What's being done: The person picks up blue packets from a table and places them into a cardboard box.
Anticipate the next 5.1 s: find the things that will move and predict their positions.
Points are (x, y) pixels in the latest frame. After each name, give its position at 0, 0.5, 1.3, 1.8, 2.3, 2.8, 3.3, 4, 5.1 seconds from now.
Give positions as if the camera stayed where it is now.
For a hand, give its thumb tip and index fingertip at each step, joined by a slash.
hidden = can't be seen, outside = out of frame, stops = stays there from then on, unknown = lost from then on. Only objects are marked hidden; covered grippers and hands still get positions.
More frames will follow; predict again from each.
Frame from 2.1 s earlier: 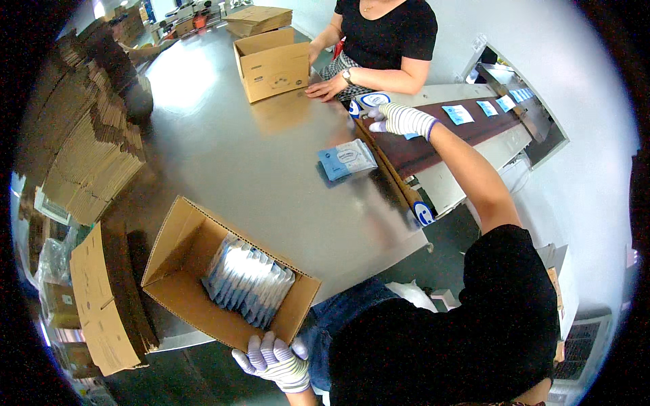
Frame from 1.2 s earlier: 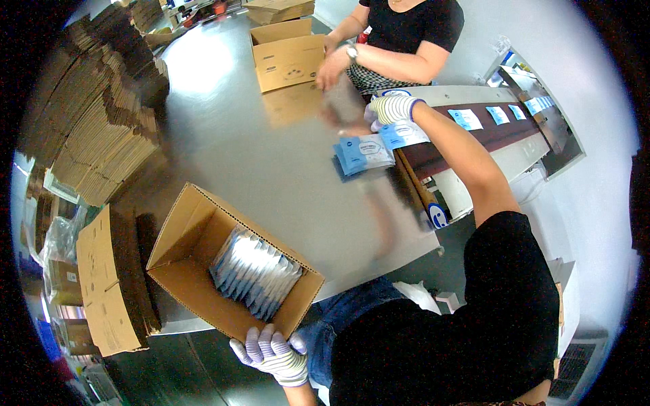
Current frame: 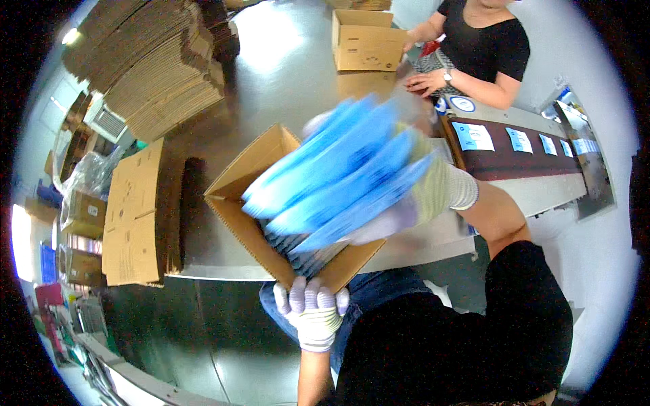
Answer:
brown cardboard box: (289, 208) (254, 221) outside outside outside outside outside hidden hidden
bunch of blue packets: (337, 173) (264, 201) hidden hidden hidden hidden hidden hidden hidden
brown cardboard box: (134, 213) (134, 213) (134, 213) (139, 224) (280, 250) (251, 249) (271, 240) (257, 235) (284, 233)
left hand: (341, 287)/(326, 290) (315, 291)/(302, 294) (226, 290)/(205, 276) (176, 281)/(157, 264) (229, 354)/(219, 318) (213, 338)/(186, 306) (248, 328)/(253, 305) (251, 257)/(241, 228) (279, 284)/(282, 270)
right hand: (336, 221)/(311, 184) (344, 289)/(331, 260) (288, 212)/(280, 187) (320, 236)/(314, 214) (327, 188)/(324, 113) (312, 264)/(316, 249) (276, 218)/(265, 225) (284, 258)/(257, 231) (273, 264)/(273, 225)

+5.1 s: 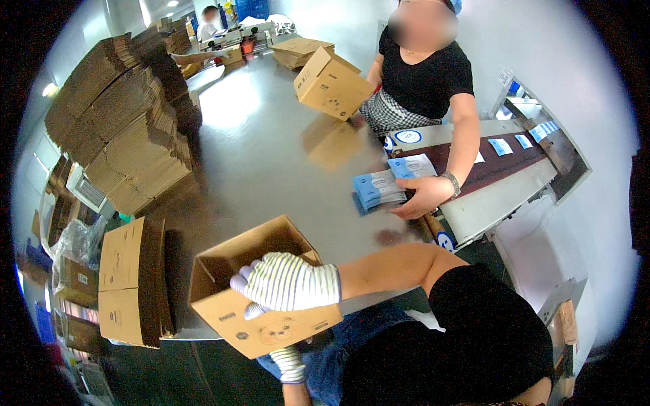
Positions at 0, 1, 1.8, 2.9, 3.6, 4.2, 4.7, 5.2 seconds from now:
brown cardboard box: (264, 287) (240, 287) (242, 286) (237, 288) (239, 290) (244, 296) (243, 290) (245, 291)
left hand: (268, 334)/(269, 321) (247, 341)/(249, 345) (245, 339)/(247, 344) (247, 339)/(251, 350) (255, 350)/(255, 355) (250, 347)/(255, 357) (250, 346)/(258, 353) (250, 349)/(258, 352)
right hand: (251, 313)/(246, 281) (260, 272)/(265, 272) (258, 272)/(265, 275) (254, 254)/(248, 230) (314, 203)/(318, 141) (278, 244)/(271, 192) (294, 289)/(281, 273) (294, 289)/(279, 273)

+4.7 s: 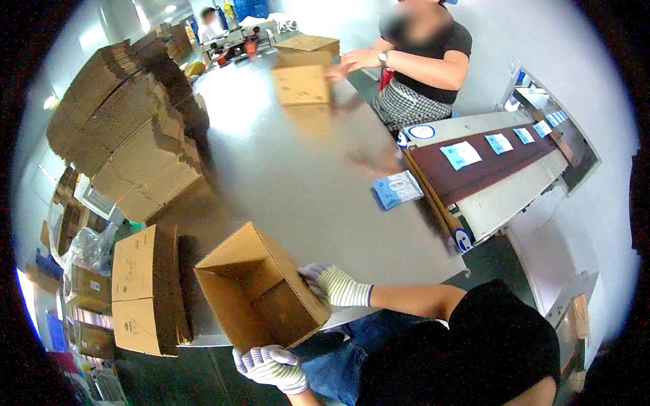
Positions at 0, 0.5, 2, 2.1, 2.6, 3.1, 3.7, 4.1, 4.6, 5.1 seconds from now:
brown cardboard box: (261, 289) (262, 290) (261, 292) (262, 291) (263, 288) (280, 292) (262, 277) (263, 278) (268, 271) (265, 270)
bunch of blue packets: (397, 190) (397, 190) (396, 199) (393, 219) (362, 251) (294, 330) (294, 304) (303, 305) stops
left hand: (269, 347)/(278, 353) (270, 350)/(278, 352) (267, 352)/(279, 354) (267, 352)/(280, 354) (307, 343)/(286, 342) (346, 352)/(339, 345) (322, 343)/(311, 338) (316, 333)/(305, 331) (312, 331)/(303, 325) (308, 329)/(300, 323)
right hand: (312, 286)/(299, 270) (312, 286)/(297, 270) (394, 207)/(386, 192) (395, 226)/(387, 210) (375, 265)/(356, 239) (296, 323)/(274, 310) (327, 345)/(305, 329) (349, 287)/(333, 267) (387, 168)/(387, 156) (397, 192)/(399, 178)

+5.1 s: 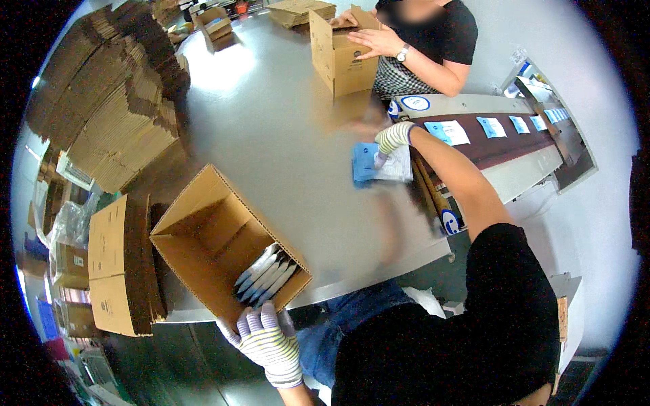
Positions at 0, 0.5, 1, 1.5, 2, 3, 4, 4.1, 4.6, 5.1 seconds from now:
brown cardboard box: (231, 247) (147, 330) (181, 340) (183, 322) (255, 285) (252, 259) (169, 347) (178, 360) (165, 348) (158, 12)
bunch of blue packets: (382, 163) (356, 259) (238, 261) (251, 261) (251, 261) (251, 261) hidden hidden hidden hidden
bunch of blue packets: hidden (370, 169) (370, 169) (370, 169) (370, 169) (379, 161) (243, 289) (218, 257) (245, 234) hidden
left hand: (276, 311)/(267, 306) (293, 315)/(282, 311) (312, 321)/(303, 313) (305, 318)/(296, 315) (299, 319)/(289, 317) (293, 319)/(283, 316) (308, 321)/(299, 316) (312, 324)/(305, 316) (292, 321)/(277, 310) (256, 337)/(231, 328)
right hand: (378, 165)/(382, 151) (370, 277)/(343, 241) (259, 269)/(233, 251) (332, 202)/(311, 166) (393, 160)/(385, 140) (382, 159)/(378, 148) (267, 283)/(226, 265) (240, 259)/(199, 234) (311, 313)/(298, 300) (225, 208)/(217, 179)

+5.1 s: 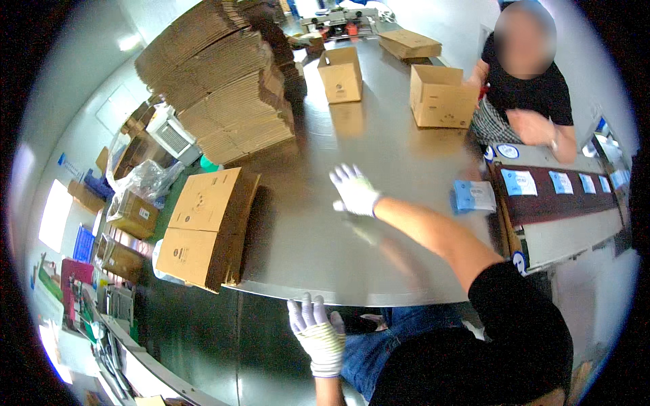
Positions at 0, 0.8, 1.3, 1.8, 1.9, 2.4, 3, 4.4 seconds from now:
brown cardboard box: (197, 228) (230, 240) (351, 254) (372, 252) (371, 250) (370, 261) (378, 258) (334, 256)
left hand: (332, 314)/(317, 297) (264, 289)/(251, 276) (271, 335)/(270, 301) (294, 327)/(306, 319) (293, 326)/(304, 319) (308, 333)/(300, 290) (351, 282)/(361, 268) (295, 301)/(301, 286)
right hand: (339, 201)/(339, 175) (359, 237)/(360, 220) (400, 153)/(396, 143) (384, 182)/(387, 147) (384, 183)/(386, 148) (382, 207)/(371, 158) (397, 228)/(388, 186) (341, 278)/(337, 244)

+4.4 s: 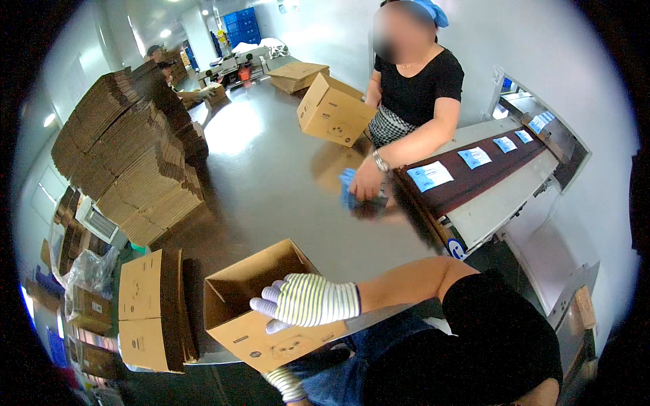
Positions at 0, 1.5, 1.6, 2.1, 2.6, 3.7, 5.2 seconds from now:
brown cardboard box: (272, 304) (269, 290) stops
left hand: (256, 356)/(257, 340) (287, 339)/(284, 340) stops
right hand: (277, 325)/(261, 296) (272, 254)/(263, 254) (272, 252)/(264, 252) (272, 248)/(263, 253) stops

